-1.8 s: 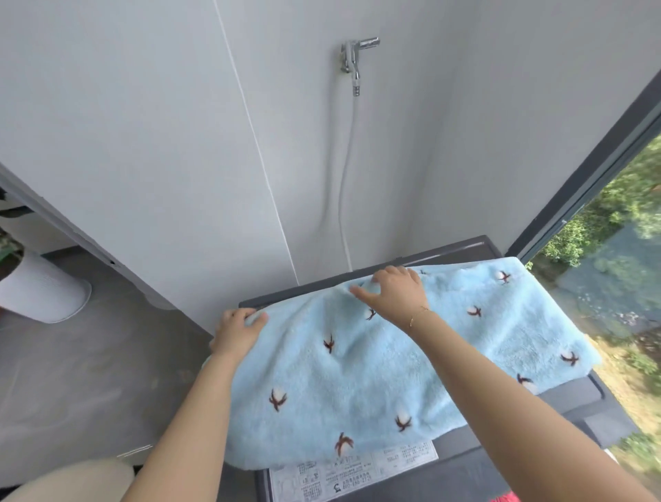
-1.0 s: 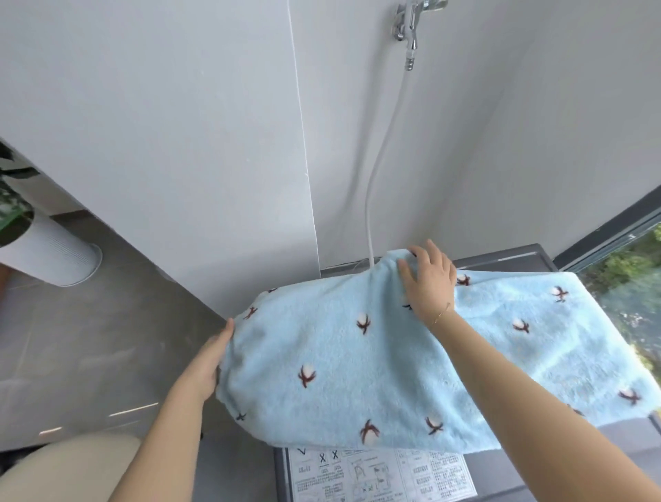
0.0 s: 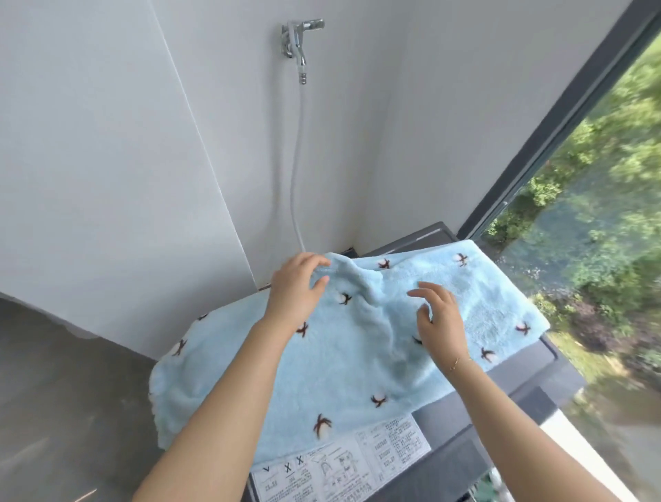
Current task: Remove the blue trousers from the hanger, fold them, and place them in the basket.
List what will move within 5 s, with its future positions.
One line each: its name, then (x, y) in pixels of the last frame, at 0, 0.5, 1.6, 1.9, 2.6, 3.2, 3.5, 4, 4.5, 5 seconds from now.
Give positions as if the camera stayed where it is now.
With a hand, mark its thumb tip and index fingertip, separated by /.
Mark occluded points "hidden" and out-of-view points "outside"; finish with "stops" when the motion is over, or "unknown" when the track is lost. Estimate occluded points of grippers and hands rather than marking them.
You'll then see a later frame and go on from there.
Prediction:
light blue fleece trousers: (346, 347) (362, 335) (357, 331) (390, 324) (419, 328) (362, 344) (359, 345) (375, 339) (374, 338) (370, 348)
left hand: (325, 278)/(328, 263) (332, 251)/(332, 260) (430, 301)/(420, 278) (445, 300)/(434, 277) (326, 325)/(322, 310) (333, 359)/(329, 364) (334, 353)/(332, 367) (337, 309)/(333, 316) (331, 329)/(331, 323) (284, 324)/(269, 298)
right hand: (426, 310)/(408, 296) (457, 263)/(457, 263) (504, 307)/(492, 319) (585, 278)/(548, 276) (474, 309)/(470, 303) (434, 409)/(413, 391) (427, 399)/(395, 368) (512, 333)/(510, 315) (520, 339)/(524, 336) (448, 303)/(429, 289)

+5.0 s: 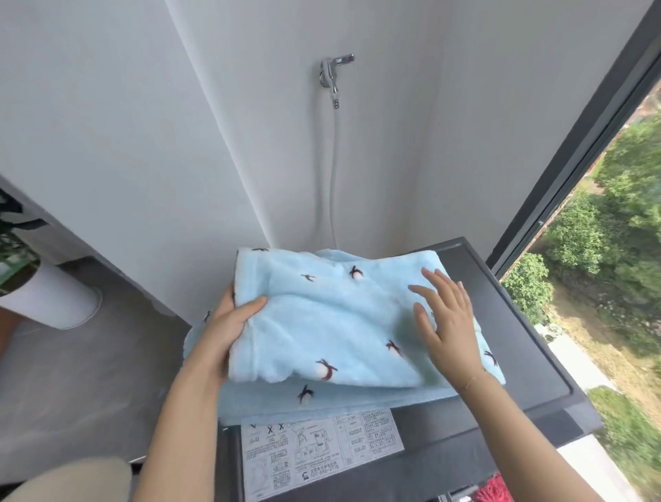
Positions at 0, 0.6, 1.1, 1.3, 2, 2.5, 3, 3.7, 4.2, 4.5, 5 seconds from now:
light blue fleece trousers: (341, 333) (304, 346) (292, 346) (291, 339) (381, 336) (384, 328) (372, 342) (393, 379) (388, 373) (390, 366) (379, 375)
left hand: (266, 298)/(260, 277) (204, 336)/(215, 361) (185, 351)/(197, 349) (187, 323)/(188, 315) (368, 328)/(360, 292) (414, 346)/(399, 309) (358, 297)/(338, 276) (372, 336)/(366, 308) (354, 323)/(349, 289) (365, 295)/(348, 299) (338, 344)/(321, 350)
right hand: (420, 303)/(409, 290) (333, 328)/(343, 298) (280, 355)/(284, 323) (309, 346)/(298, 333) (453, 299)/(422, 311) (476, 326)/(474, 321) (431, 345)/(444, 363) (416, 318)/(416, 300) (395, 310)/(421, 304) (411, 294)/(431, 296) (413, 298)/(430, 317)

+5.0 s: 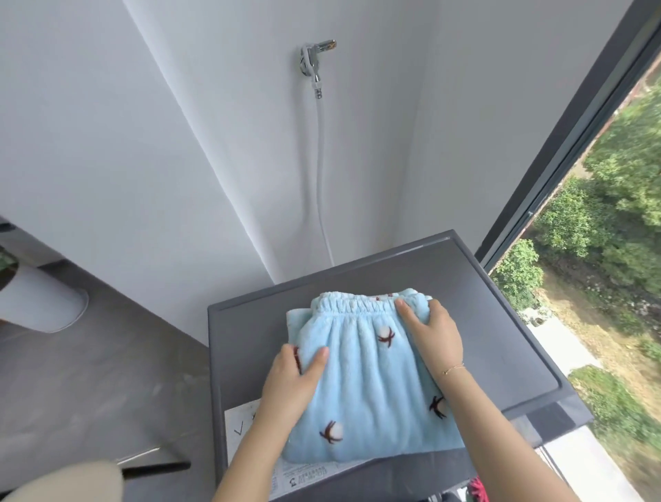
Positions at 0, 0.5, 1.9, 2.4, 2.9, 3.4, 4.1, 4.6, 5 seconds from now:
light blue fleece trousers: (367, 381) (372, 382) (359, 423) outside outside hidden outside outside outside
left hand: (324, 351)/(307, 357) (310, 368)/(312, 383) (309, 341)/(332, 364) outside outside unknown
right hand: (401, 299)/(418, 318) (414, 336)/(427, 348) (445, 388)/(431, 393) outside outside unknown

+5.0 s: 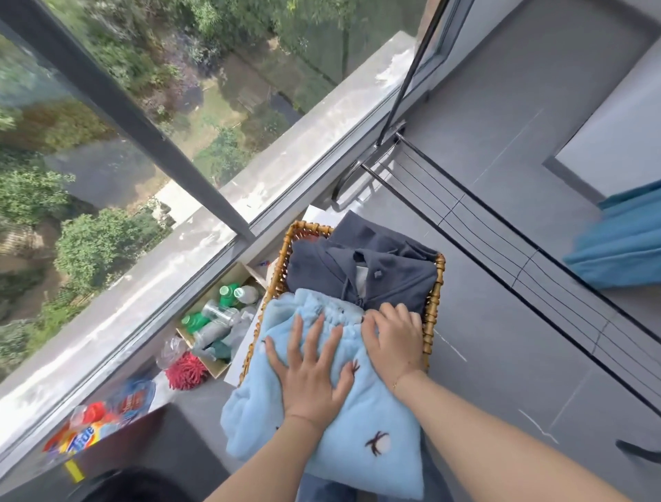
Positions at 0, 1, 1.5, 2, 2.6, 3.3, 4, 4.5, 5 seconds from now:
light blue fleece trousers: (330, 398) (352, 402) (352, 402) (352, 402) (352, 402) (352, 402) (338, 413) (328, 387) (336, 382)
dark grey zip hoodie: (362, 269) (365, 262) (382, 247) (373, 267) (386, 263) (382, 273) (371, 277) (371, 277) (364, 271)
wicker basket: (346, 316) (346, 316) (346, 316) (346, 316) (346, 316) (346, 316) (346, 316) (346, 316) (358, 323)
left hand: (347, 361)/(336, 326) (342, 271)/(317, 258) (348, 247)/(342, 230) (335, 244)/(317, 261) (385, 264)/(373, 233) (380, 247)/(377, 239) (384, 384)/(325, 367) (306, 481)/(273, 486) (305, 457)/(303, 447)
right hand: (372, 315)/(371, 328) (387, 273)/(401, 279) (413, 251)/(419, 246) (412, 268)/(423, 294) (413, 266)/(404, 249) (424, 276)/(416, 268) (376, 340)/(380, 352) (374, 219)/(361, 222) (360, 244)/(364, 249)

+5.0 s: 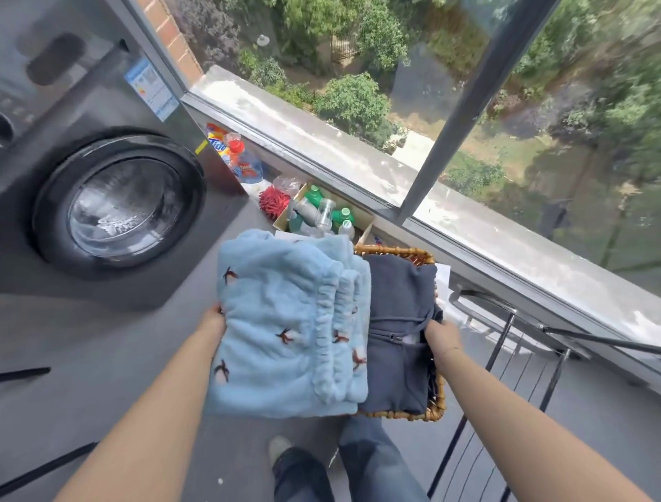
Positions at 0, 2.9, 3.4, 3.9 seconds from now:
light blue fleece trousers: (289, 326) outside outside outside
dark grey zip hoodie: (398, 333) outside outside outside
wicker basket: (346, 336) outside outside outside
right hand: (424, 324)/(420, 328) outside outside outside

